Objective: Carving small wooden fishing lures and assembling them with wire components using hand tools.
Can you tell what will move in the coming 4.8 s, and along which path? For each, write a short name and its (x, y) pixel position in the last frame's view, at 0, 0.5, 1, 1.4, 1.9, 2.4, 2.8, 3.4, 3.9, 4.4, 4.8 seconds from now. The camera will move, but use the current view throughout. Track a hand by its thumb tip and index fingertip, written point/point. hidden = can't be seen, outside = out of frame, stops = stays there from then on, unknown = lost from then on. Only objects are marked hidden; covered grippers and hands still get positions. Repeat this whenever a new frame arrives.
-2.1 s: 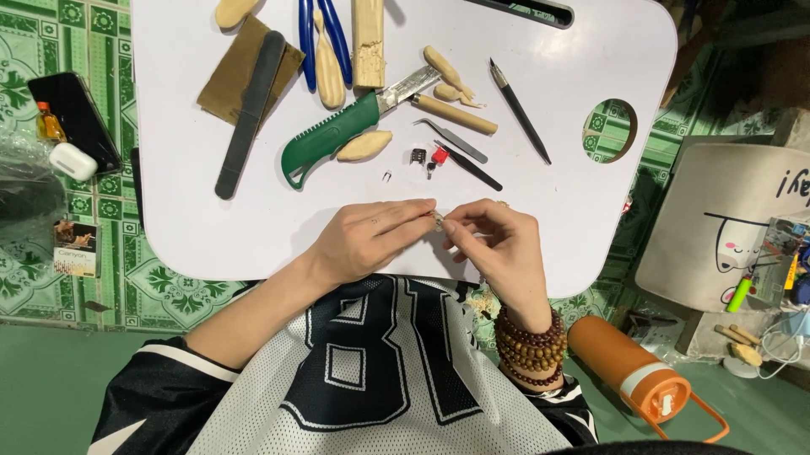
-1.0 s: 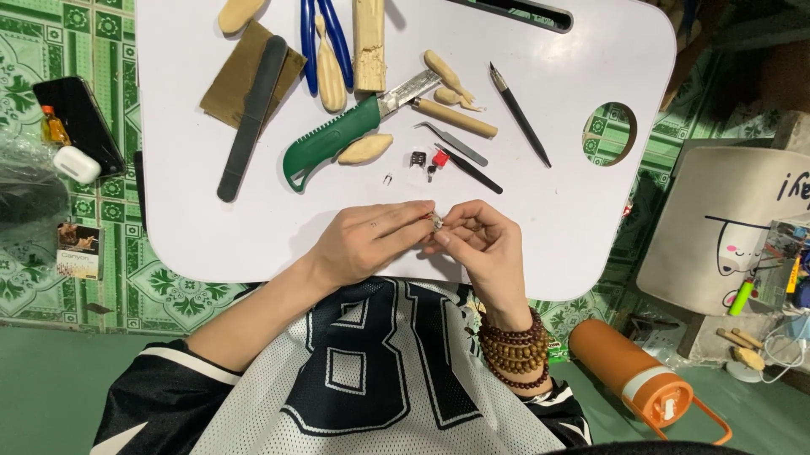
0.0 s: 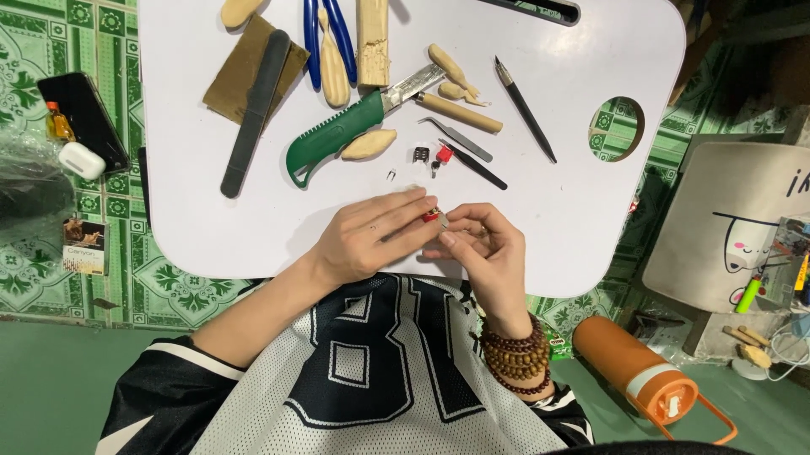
small red lighter body with metal top: (437, 217) (441, 226) (428, 230) (426, 232) (436, 234) (435, 239) (436, 237) (429, 229) (432, 232) stops
left hand: (429, 236)/(448, 223) (426, 237)/(443, 222) (419, 239)/(437, 216) (417, 243)/(435, 219) (422, 243)/(440, 233) stops
right hand: (444, 235)/(449, 216) (434, 236)/(443, 220) (440, 235)/(444, 227) (439, 242)/(444, 236) (445, 234)/(435, 221) (442, 238)/(433, 228) (444, 243)/(441, 228) (443, 239)/(436, 229) (441, 238)/(433, 234) stops

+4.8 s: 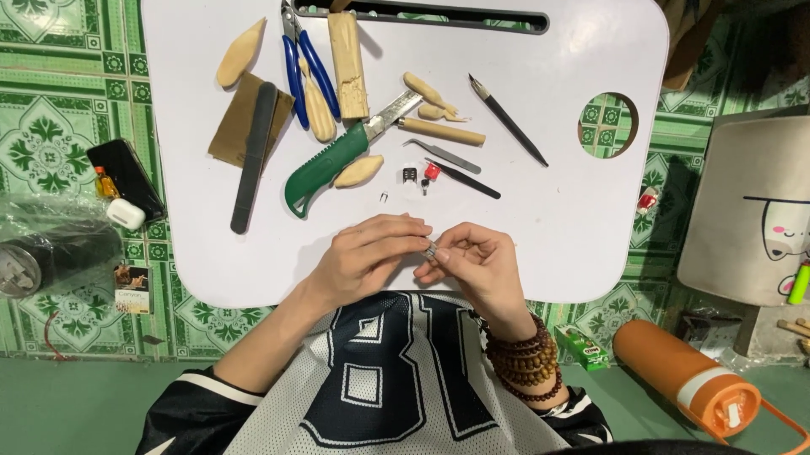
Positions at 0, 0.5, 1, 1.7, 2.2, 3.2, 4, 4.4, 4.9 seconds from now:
left hand: (410, 249)/(429, 246) (411, 252)/(426, 239) (406, 250)/(423, 236) (409, 252)/(426, 241) (411, 252)/(424, 239) (417, 252)/(428, 237) stops

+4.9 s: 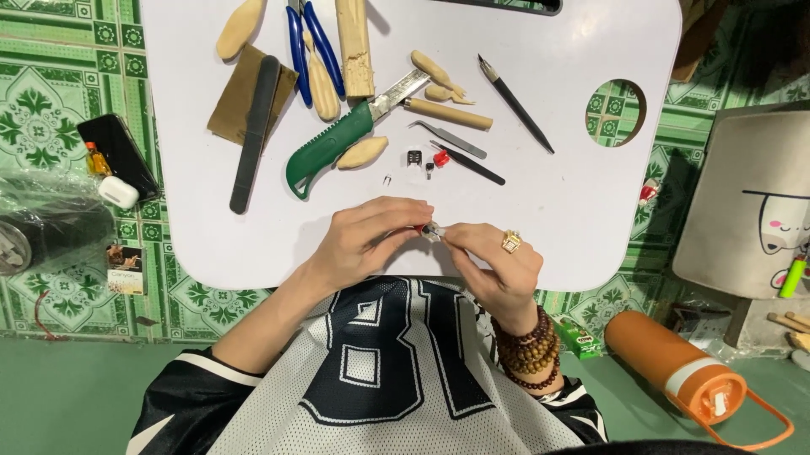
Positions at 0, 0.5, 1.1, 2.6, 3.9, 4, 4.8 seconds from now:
small red lighter body with metal top: (429, 230) (429, 240) (431, 238) (440, 236) (421, 248) stops
left hand: (414, 232)/(429, 219) (416, 243)/(433, 229) (418, 241)/(435, 229) (427, 238)/(440, 227) (408, 249)/(422, 236) stops
right hand: (451, 236)/(447, 238) (457, 245)/(442, 251) (458, 246)/(440, 248) (458, 236)/(452, 227) (423, 249)/(435, 248) stops

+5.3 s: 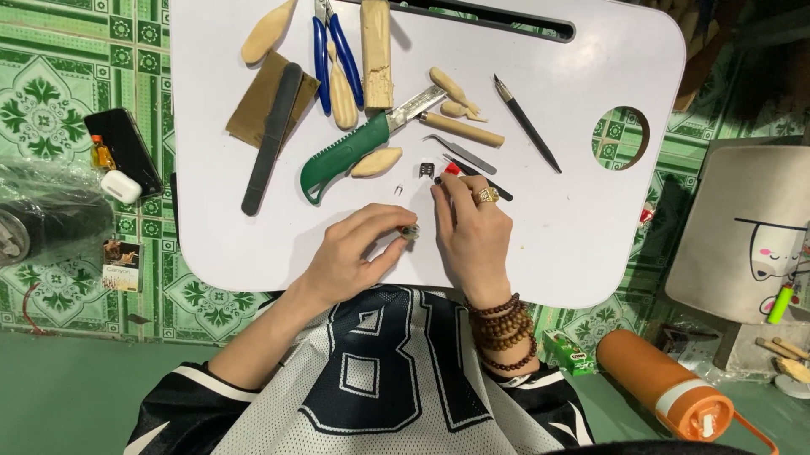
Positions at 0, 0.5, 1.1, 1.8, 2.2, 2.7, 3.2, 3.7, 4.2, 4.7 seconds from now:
small red lighter body with metal top: (410, 231) (419, 231) (425, 243) (432, 241) (432, 240) (434, 241) stops
small black igniter piece: (438, 181) (454, 218) (467, 238) (473, 229) (470, 236) (464, 243) (467, 247) (450, 247) stops
left hand: (406, 240)/(416, 218) (414, 241)/(425, 218) (420, 250)/(436, 232) (429, 239)/(444, 226) (427, 240)/(439, 225) (429, 241)/(444, 228) stops
right hand: (436, 184)/(441, 176) (454, 224)/(456, 207) (466, 242)/(468, 227) (471, 233)/(480, 219) (470, 242)/(479, 234) (461, 250)/(469, 241) (463, 256)/(476, 242) (445, 255)/(454, 251) stops

